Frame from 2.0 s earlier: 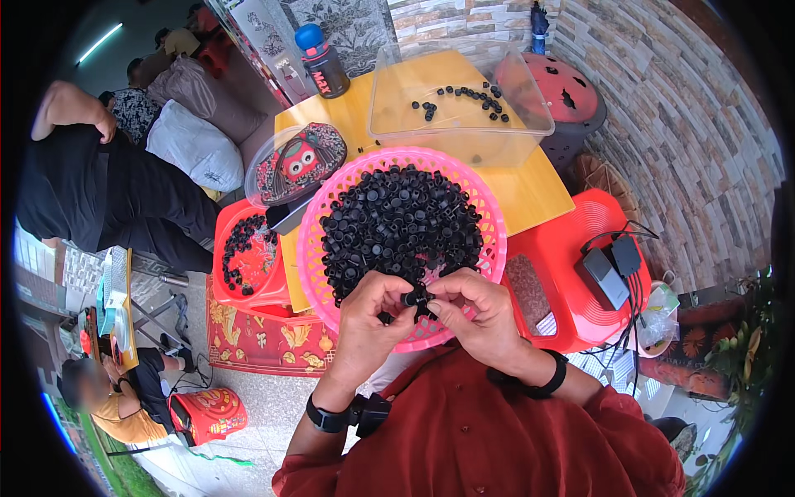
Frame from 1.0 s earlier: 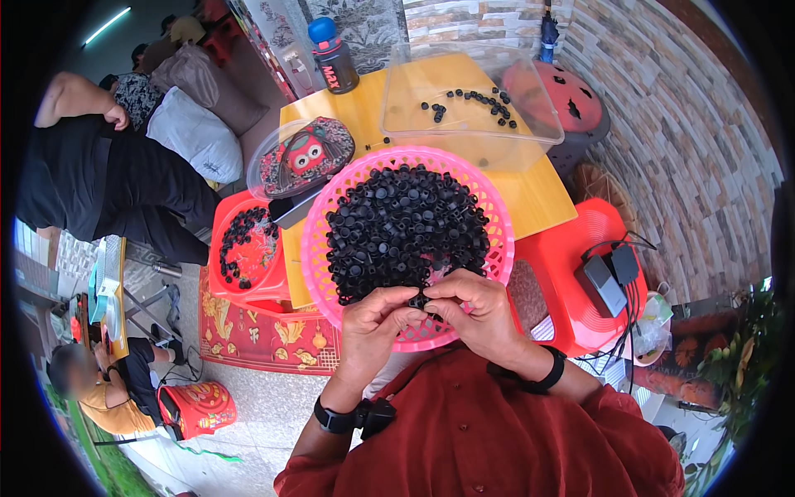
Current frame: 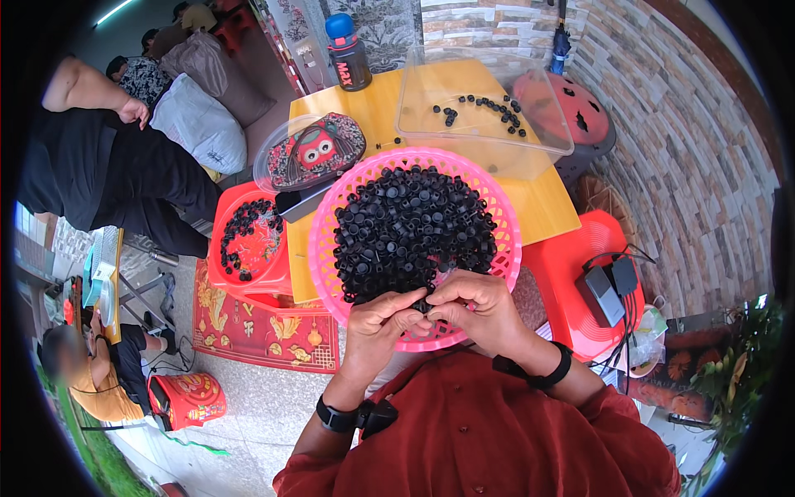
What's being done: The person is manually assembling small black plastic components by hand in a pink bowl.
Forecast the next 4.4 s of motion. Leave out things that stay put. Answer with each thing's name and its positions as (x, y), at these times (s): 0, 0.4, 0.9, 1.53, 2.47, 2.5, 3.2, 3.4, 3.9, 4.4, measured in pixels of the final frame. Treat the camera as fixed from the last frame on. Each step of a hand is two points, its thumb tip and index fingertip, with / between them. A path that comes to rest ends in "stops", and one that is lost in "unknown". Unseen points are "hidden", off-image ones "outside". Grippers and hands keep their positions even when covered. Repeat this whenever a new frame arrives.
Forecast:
left hand: (417, 313)/(424, 290) (410, 306)/(417, 284) (401, 304)/(410, 286) (406, 305)/(415, 290) (415, 306)/(417, 289) (415, 305)/(417, 288) (417, 307)/(417, 288) (418, 307)/(417, 287) (418, 311)/(416, 291) (422, 313)/(420, 294)

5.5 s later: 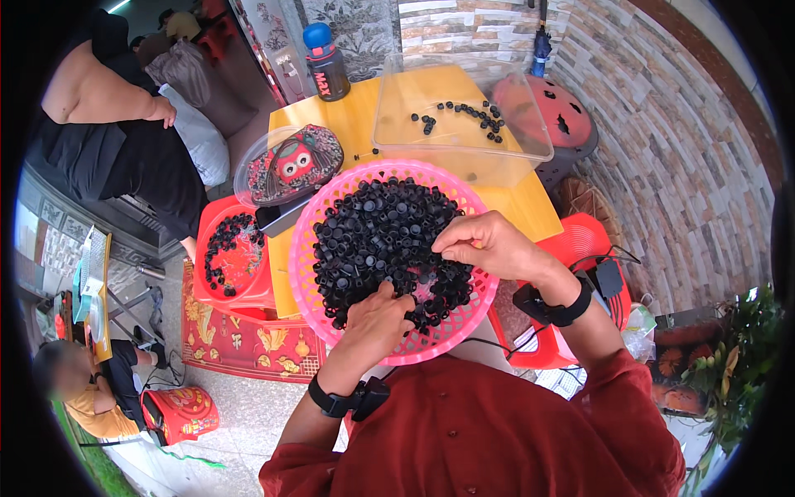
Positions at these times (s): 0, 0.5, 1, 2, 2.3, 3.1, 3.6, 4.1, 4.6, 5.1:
thin metal pin with black wheel: hidden hidden hidden (395, 288) (405, 286) (426, 275) (453, 279) hidden hidden hidden
left hand: (407, 327)/(408, 307) (397, 320)/(396, 308) (400, 305)/(392, 295) (387, 286)/(388, 290) (391, 288)/(401, 284) (371, 294)/(373, 284) (401, 335)/(409, 330) (393, 330)/(405, 325) (393, 335)/(389, 320) (409, 324)/(418, 312)
right hand: (448, 252)/(439, 253) (450, 274)/(452, 271) (451, 282)/(450, 275) (427, 261)/(423, 249) (416, 287)/(411, 279) (438, 279)/(434, 271) (463, 281)/(457, 277) (436, 322)/(431, 315) (433, 322)/(426, 313) (439, 272)/(439, 267)

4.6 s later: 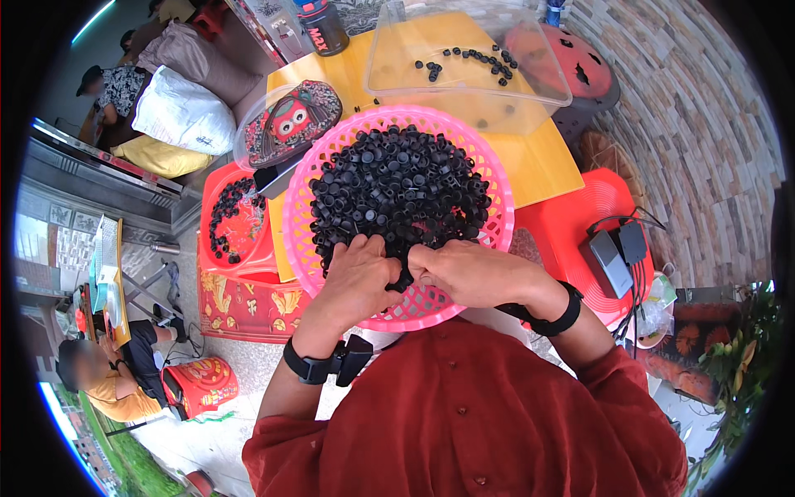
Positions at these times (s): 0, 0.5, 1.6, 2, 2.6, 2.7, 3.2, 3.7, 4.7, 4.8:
thin metal pin with black wheel: hidden hidden (442, 251) (442, 253) (428, 282) (427, 283) (432, 284) (437, 284) (426, 260) (424, 259)
left hand: (397, 296)/(393, 280) (414, 284)/(423, 271) (418, 282)/(415, 278) (423, 280)/(416, 272) (431, 293)/(428, 276) (434, 293)/(424, 263) (425, 299)/(414, 260) (436, 294)/(408, 231) (374, 251)/(368, 234) (380, 256)/(375, 237)
right hand: (438, 282)/(430, 272) (444, 227)/(442, 221) (456, 246)/(455, 242) (455, 250)/(454, 246) (444, 275)/(440, 271) (442, 278)/(439, 272) (442, 297)/(427, 284) (456, 267)/(441, 284) (436, 266)/(436, 251) (434, 265)/(435, 251)

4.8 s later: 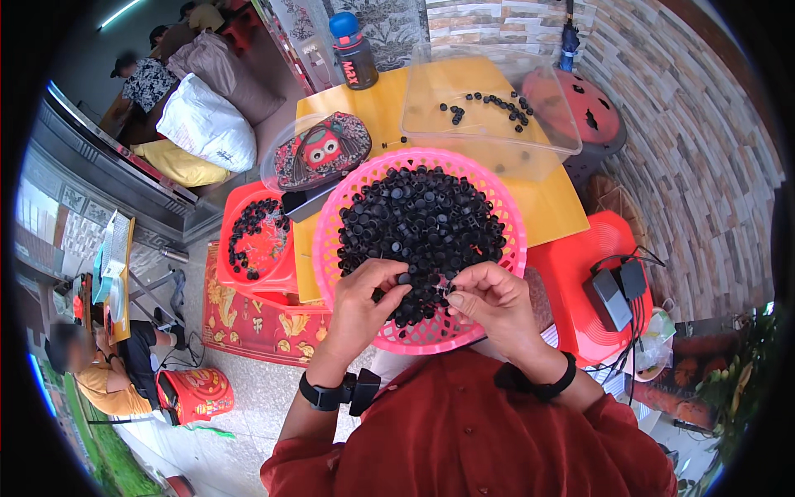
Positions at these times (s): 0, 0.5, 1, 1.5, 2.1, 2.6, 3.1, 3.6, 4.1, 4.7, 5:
thin metal pin with black wheel: (445, 291) (439, 283) (429, 295) hidden hidden hidden hidden hidden hidden hidden hidden
black plastic cap: (404, 278) (428, 291) (417, 295) (421, 300) (421, 300) (422, 301) (422, 302) (422, 302) (425, 300) (417, 291) (418, 291)
left hand: (401, 286)/(399, 268) (427, 304)/(426, 281) (408, 302)/(415, 281) (413, 307)/(418, 286) (412, 306)/(421, 288) (410, 305)/(420, 288) (410, 306)/(420, 289) (416, 308)/(423, 288) (424, 311)/(426, 288) (408, 299)/(415, 279) (410, 298)/(416, 278)
right hand: (454, 296)/(455, 283) (450, 288)/(449, 277) (441, 302)/(440, 289) (436, 305)/(435, 294) (436, 304)/(433, 296) (438, 306)/(435, 297) (439, 307)/(435, 297) (436, 306)/(432, 298) (435, 303)/(437, 294) (433, 292)/(428, 287) (427, 295)/(427, 289)

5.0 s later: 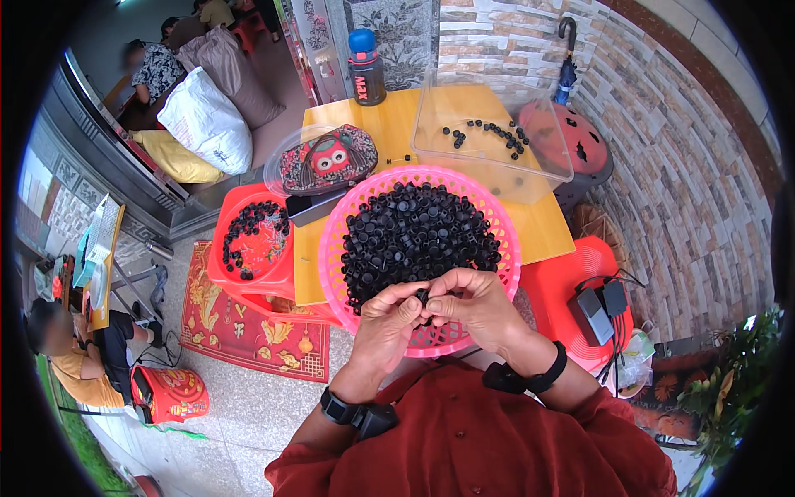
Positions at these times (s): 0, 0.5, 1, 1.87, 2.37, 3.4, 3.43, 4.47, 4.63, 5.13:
black plastic cap: (422, 296) (424, 295) (426, 294) (432, 299) (430, 303) (429, 299) (430, 299) (436, 294) stops
left hand: (414, 303)/(420, 285) (414, 302)/(419, 285) (423, 302)/(423, 283) (428, 308)/(431, 287) (428, 311)/(430, 289) (431, 311)/(427, 291) (430, 311)/(427, 291) (425, 293)/(435, 282) (431, 289)/(440, 277) (421, 283)/(435, 285)
right hand: (432, 300)/(431, 294) (435, 298)/(434, 288) (439, 294)/(433, 287) (441, 300)/(442, 292) (444, 302)/(442, 296) (443, 298)/(439, 292) (443, 298)/(439, 293) (450, 286)/(443, 279) (452, 282)/(443, 275) (449, 290)/(440, 274)

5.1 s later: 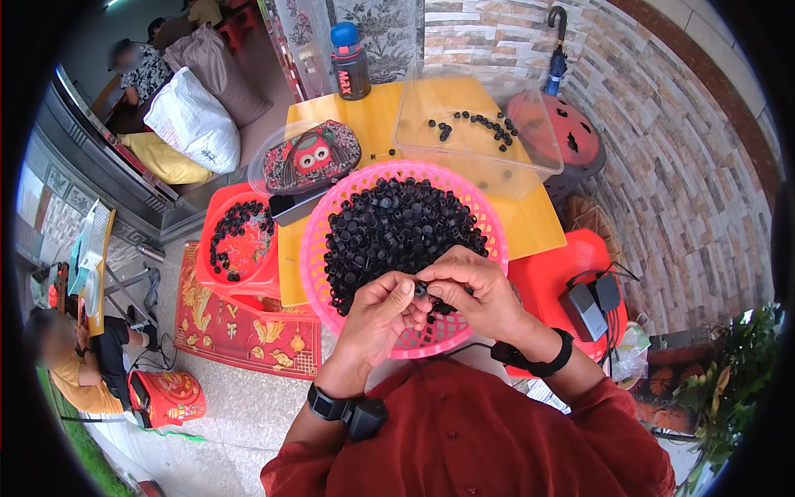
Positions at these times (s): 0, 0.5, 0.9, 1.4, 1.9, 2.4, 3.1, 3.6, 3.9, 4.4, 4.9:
black plastic cap: (421, 290) (424, 296) (429, 295) (450, 282) (540, 146) hidden hidden hidden hidden hidden hidden
left hand: (404, 284)/(418, 285) (408, 286)/(421, 286) (419, 294)/(424, 282) (407, 281)/(409, 263) (396, 326)/(399, 302) (382, 289)/(385, 278) (380, 285)/(381, 272) (388, 280)/(394, 270) (388, 282)/(392, 271) (378, 277)/(381, 265) (371, 271)/(374, 261)
right hand: (432, 291)/(422, 274) (436, 297)/(435, 286) (440, 286)/(416, 285) (452, 285)/(442, 290) (549, 147)/(539, 149) (446, 284)/(440, 279) (442, 289)/(444, 284) (447, 275)/(441, 271) (446, 286)/(440, 281) (436, 286)/(433, 276) (428, 275)/(430, 274)

